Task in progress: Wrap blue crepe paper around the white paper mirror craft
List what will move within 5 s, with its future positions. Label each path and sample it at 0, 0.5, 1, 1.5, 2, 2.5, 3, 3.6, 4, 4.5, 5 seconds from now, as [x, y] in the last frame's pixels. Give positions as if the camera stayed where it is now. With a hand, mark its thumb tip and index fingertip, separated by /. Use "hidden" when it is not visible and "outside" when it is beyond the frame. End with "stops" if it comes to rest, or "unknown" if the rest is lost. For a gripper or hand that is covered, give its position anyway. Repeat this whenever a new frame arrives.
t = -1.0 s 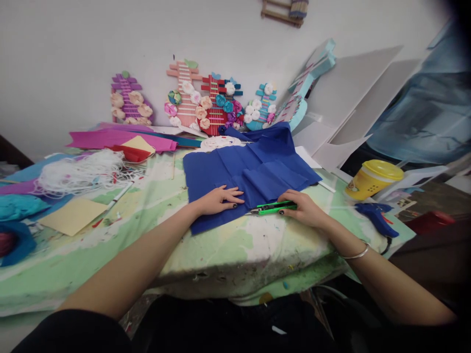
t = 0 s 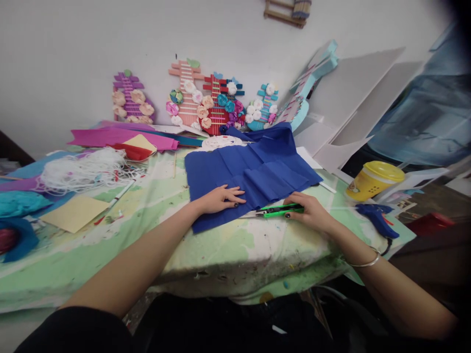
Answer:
green utility knife: [280, 211] [271, 209] [271, 211] [267, 210] [270, 209] [266, 212] [266, 214] [264, 214] stops
left hand: [236, 205]/[247, 203] [236, 204]/[247, 202] [236, 205]/[247, 203] [236, 205]/[246, 204] [221, 193]/[229, 189] [219, 205]/[226, 191] [217, 201]/[221, 190] [217, 208]/[226, 197] [214, 207]/[229, 209] [221, 206]/[230, 205] [221, 208]/[230, 208]
right hand: [285, 212]/[284, 208] [277, 211]/[275, 206] [277, 213]/[274, 208] [273, 212]/[272, 208] [276, 213]/[275, 207] [271, 214]/[270, 209] [270, 216]/[269, 210] stops

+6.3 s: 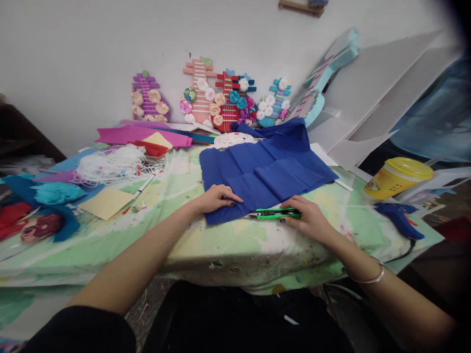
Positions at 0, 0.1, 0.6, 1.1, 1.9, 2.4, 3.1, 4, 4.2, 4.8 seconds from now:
green utility knife: [276, 214] [274, 213] [283, 215] [273, 211] [265, 213] [266, 216] [269, 217] [264, 217] [267, 219] [268, 220]
right hand: [283, 217]/[282, 211] [281, 216]/[280, 211] [290, 219]/[289, 213] [280, 215]/[279, 210] [271, 216]/[271, 211] [272, 220]/[272, 214] [277, 221]/[276, 215] [271, 221]/[270, 215] [275, 222]/[274, 217] [275, 223]/[274, 217]

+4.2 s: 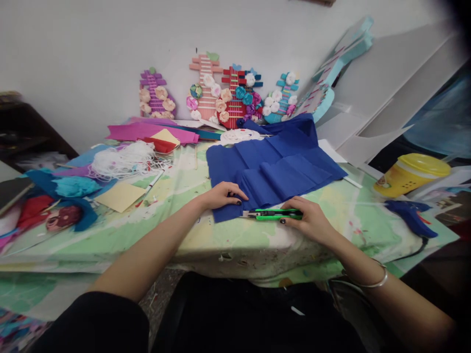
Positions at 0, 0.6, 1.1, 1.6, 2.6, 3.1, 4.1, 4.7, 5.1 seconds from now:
green utility knife: [275, 215] [276, 215] [281, 215] [326, 203] [313, 154] [320, 200] [297, 209] [292, 208] [291, 206]
left hand: [242, 202]/[248, 200] [242, 201]/[247, 199] [243, 200]/[248, 198] [246, 195]/[249, 191] [253, 200]/[258, 188] [250, 205]/[263, 198] [251, 202]/[263, 190] [255, 200]/[265, 192] [259, 204]/[268, 193]
right hand: [283, 218]/[282, 213] [283, 218]/[282, 212] [288, 218]/[287, 212] [323, 211]/[332, 217] [310, 173]/[311, 172] [318, 207]/[329, 214] [300, 214]/[309, 211] [300, 212]/[295, 206] [299, 205]/[292, 200]

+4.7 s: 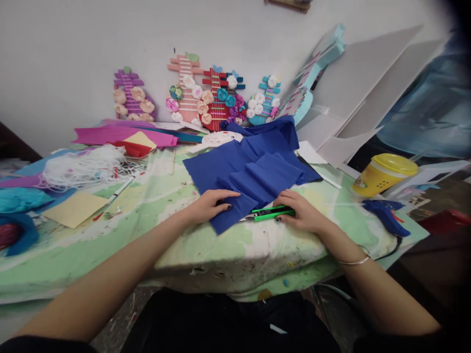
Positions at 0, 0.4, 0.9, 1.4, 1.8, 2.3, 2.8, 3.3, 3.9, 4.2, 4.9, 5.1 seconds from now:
green utility knife: [270, 213] [270, 210] [269, 210] [276, 212] [272, 213] [275, 212] [277, 212] [286, 209] [276, 212] [270, 216] [265, 221] [266, 221]
right hand: [278, 216]/[273, 211] [278, 209]/[271, 204] [278, 209]/[271, 204] [286, 210]/[279, 205] [281, 211]/[274, 206] [284, 212]/[277, 206] [286, 212]/[280, 206] [293, 210]/[288, 205] [284, 212]/[277, 206] [278, 216]/[270, 209] [275, 220]/[267, 213] [277, 220]/[267, 214]

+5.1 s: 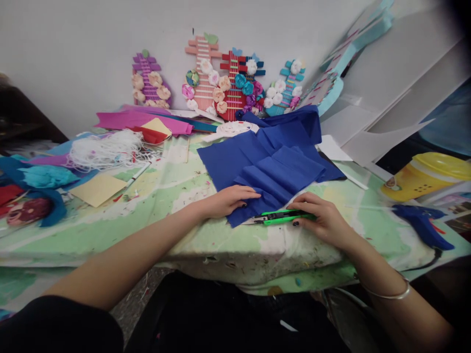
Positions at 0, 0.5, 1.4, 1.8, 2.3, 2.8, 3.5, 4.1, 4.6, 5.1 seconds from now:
green utility knife: [283, 218] [287, 220] [288, 222] [282, 223] [308, 228] [372, 219] [359, 222] [350, 221] stops
large blue crepe paper sheet: [267, 162] [267, 162] [266, 162] [267, 162] [268, 161] [308, 158] stops
small blue crepe paper piece: hidden hidden hidden hidden hidden [253, 173] [257, 186] [256, 186] [232, 177] [168, 126]
left hand: [246, 202]/[263, 198] [246, 201]/[264, 201] [248, 201]/[263, 201] [248, 201]/[263, 200] [247, 203]/[262, 198] [201, 174]/[202, 168] [280, 161]/[268, 162] [223, 188]/[205, 190] [205, 163]/[196, 159] [145, 95]/[143, 90]
right hand: [295, 218]/[285, 210] [301, 220]/[290, 213] [302, 223]/[292, 215] [297, 222]/[287, 215] [323, 233]/[314, 222] [384, 229]/[384, 224] [367, 233]/[365, 218] unknown

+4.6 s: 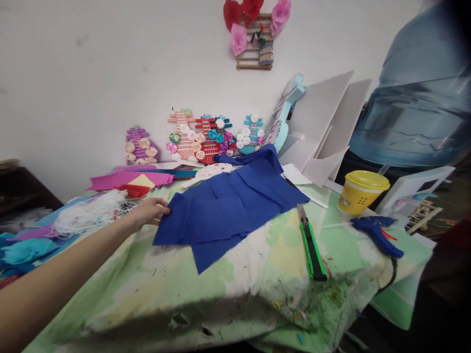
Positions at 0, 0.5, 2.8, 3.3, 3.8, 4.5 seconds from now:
large blue crepe paper sheet: [247, 201] [247, 201] hidden hidden [175, 208] [168, 218]
small blue crepe paper piece: [199, 220] [144, 184] outside stops
white paper mirror craft: [214, 171] [214, 171] hidden [149, 222] [159, 241] [110, 183]
left hand: [175, 210]/[169, 207] [126, 164]/[124, 161] unknown

